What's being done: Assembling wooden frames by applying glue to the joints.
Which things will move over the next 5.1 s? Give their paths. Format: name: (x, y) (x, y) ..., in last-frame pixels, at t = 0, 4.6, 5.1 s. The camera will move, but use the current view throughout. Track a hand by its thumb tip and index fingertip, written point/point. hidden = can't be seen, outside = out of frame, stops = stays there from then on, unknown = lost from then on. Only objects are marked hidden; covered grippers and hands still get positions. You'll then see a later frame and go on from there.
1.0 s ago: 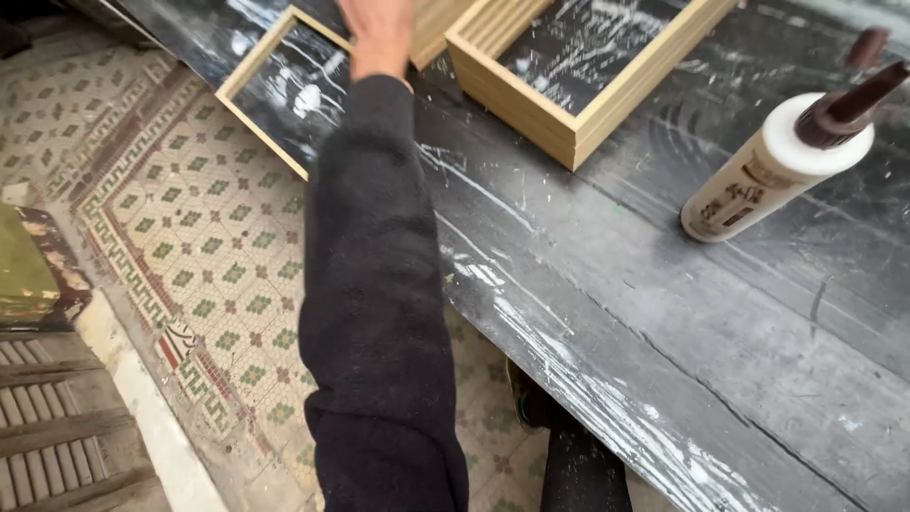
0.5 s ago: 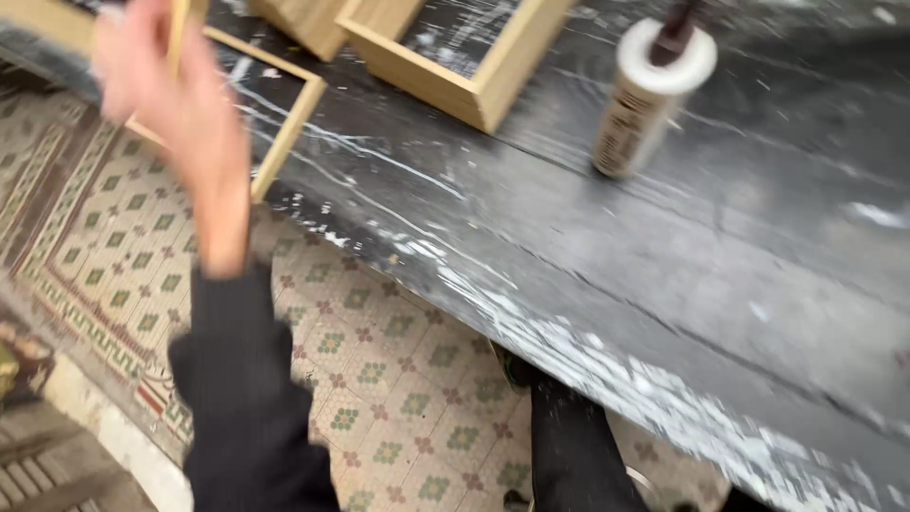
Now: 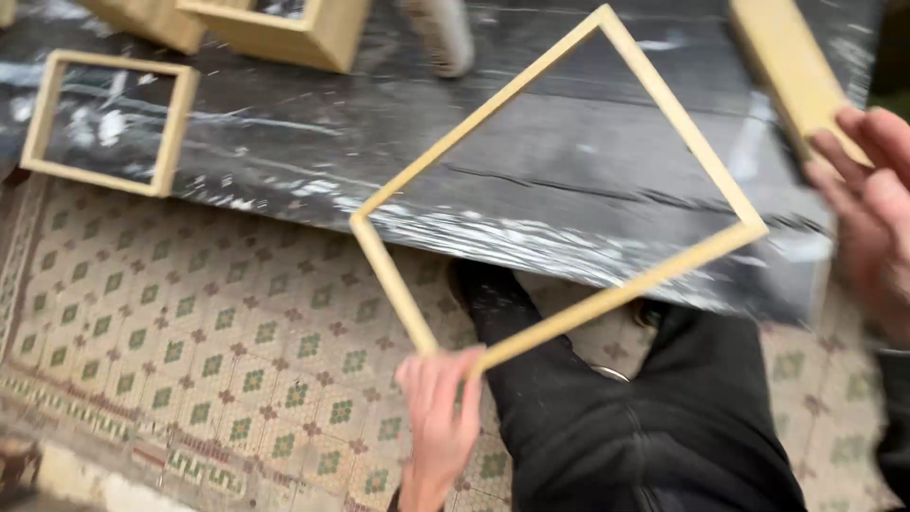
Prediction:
thin rectangular wooden frame: (555, 199) (589, 185) (589, 185)

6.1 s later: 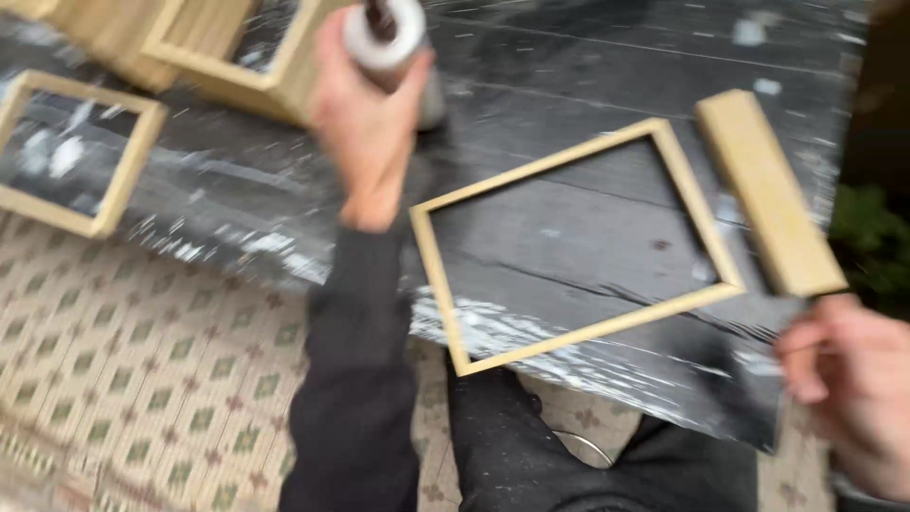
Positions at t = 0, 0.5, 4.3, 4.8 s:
thin rectangular wooden frame: (572, 245) (572, 245) (536, 252) (538, 249)
white glue bottle with brown nozzle: (395, 57) outside hidden hidden
left hand: (433, 61)/(359, 16) (815, 369)/(815, 288) (655, 336)/(649, 330) (650, 339)/(649, 327)
right hand: (835, 326)/(789, 357) outside unknown

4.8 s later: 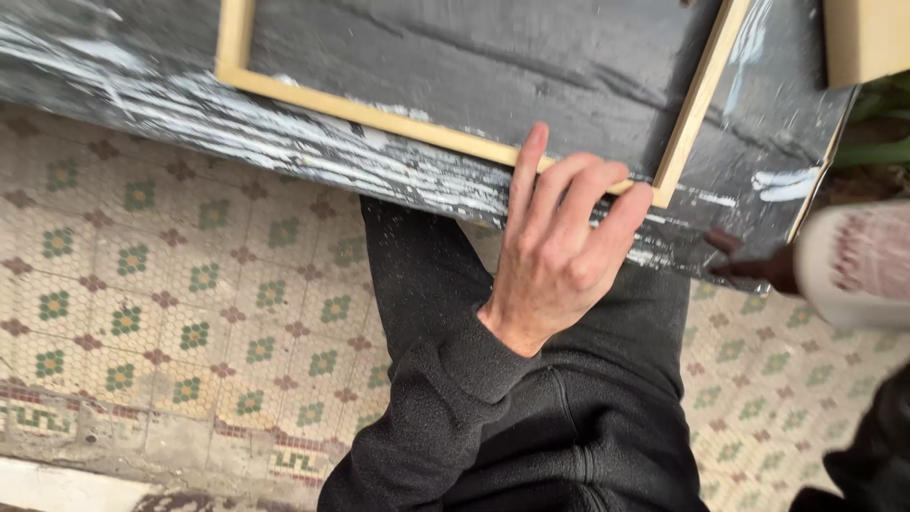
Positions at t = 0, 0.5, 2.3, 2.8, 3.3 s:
thin rectangular wooden frame: (476, 50) outside (505, 31) (504, 55) (514, 58)
white glue bottle with brown nozzle: hidden outside (799, 192) (786, 188) (763, 181)
left hand: (637, 204)/(643, 190) (691, 271)/(756, 224) (601, 244)/(600, 218) (626, 270)/(612, 219) (624, 272)/(601, 229)

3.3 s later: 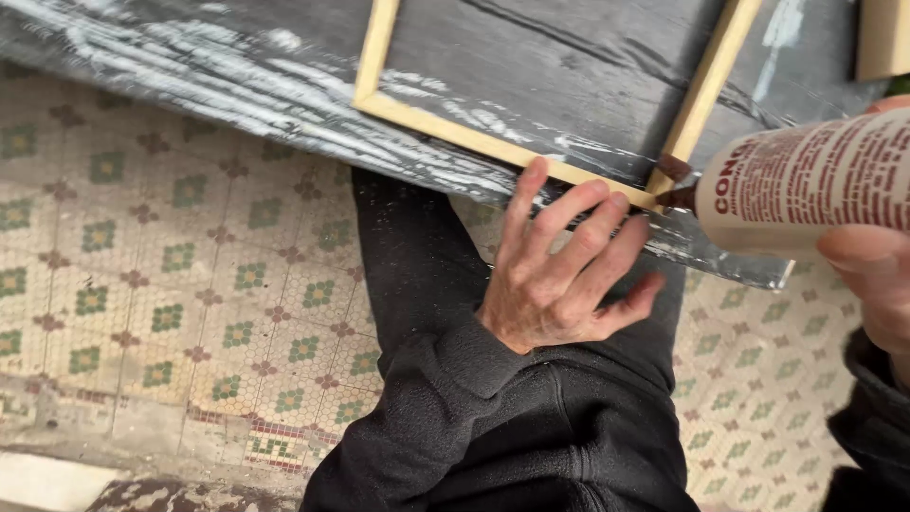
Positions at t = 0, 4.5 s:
thin rectangular wooden frame: (555, 50) outside
white glue bottle with brown nozzle: (803, 185) (783, 332)
left hand: (657, 274)/(638, 230) (757, 369)/(759, 358)
right hand: (823, 226)/(858, 130) (842, 317)/(830, 308)

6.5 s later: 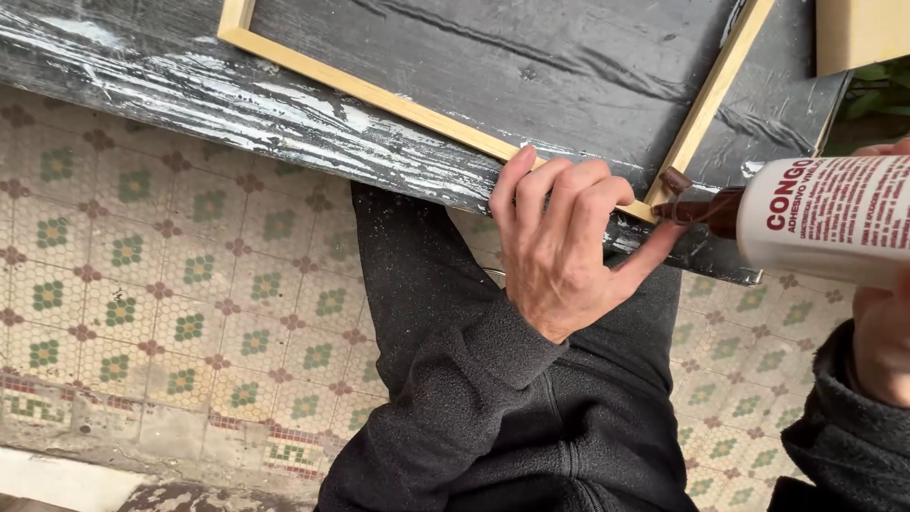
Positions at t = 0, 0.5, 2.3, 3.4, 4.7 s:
thin rectangular wooden frame: (498, 57) (491, 58) (553, 7) outside outside
white glue bottle with brown nozzle: (825, 216) (816, 209) outside (871, 331) outside
left hand: (673, 227)/(622, 186) (677, 232)/(626, 185) (649, 240)/(707, 204) (713, 229)/(682, 254) (691, 206)/(654, 160)
right hand: (882, 255)/(869, 161) (852, 248)/(880, 149) outside outside/(891, 307) outside

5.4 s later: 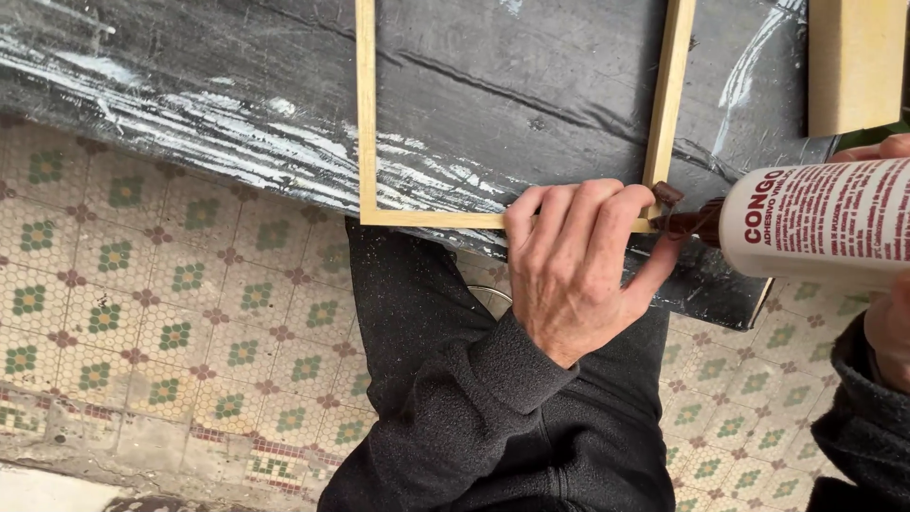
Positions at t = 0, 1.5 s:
white glue bottle with brown nozzle: (818, 220) (854, 201)
left hand: (671, 235)/(643, 192) (639, 243)/(643, 228)
right hand: (878, 251)/(873, 150) (807, 246)/(874, 142)

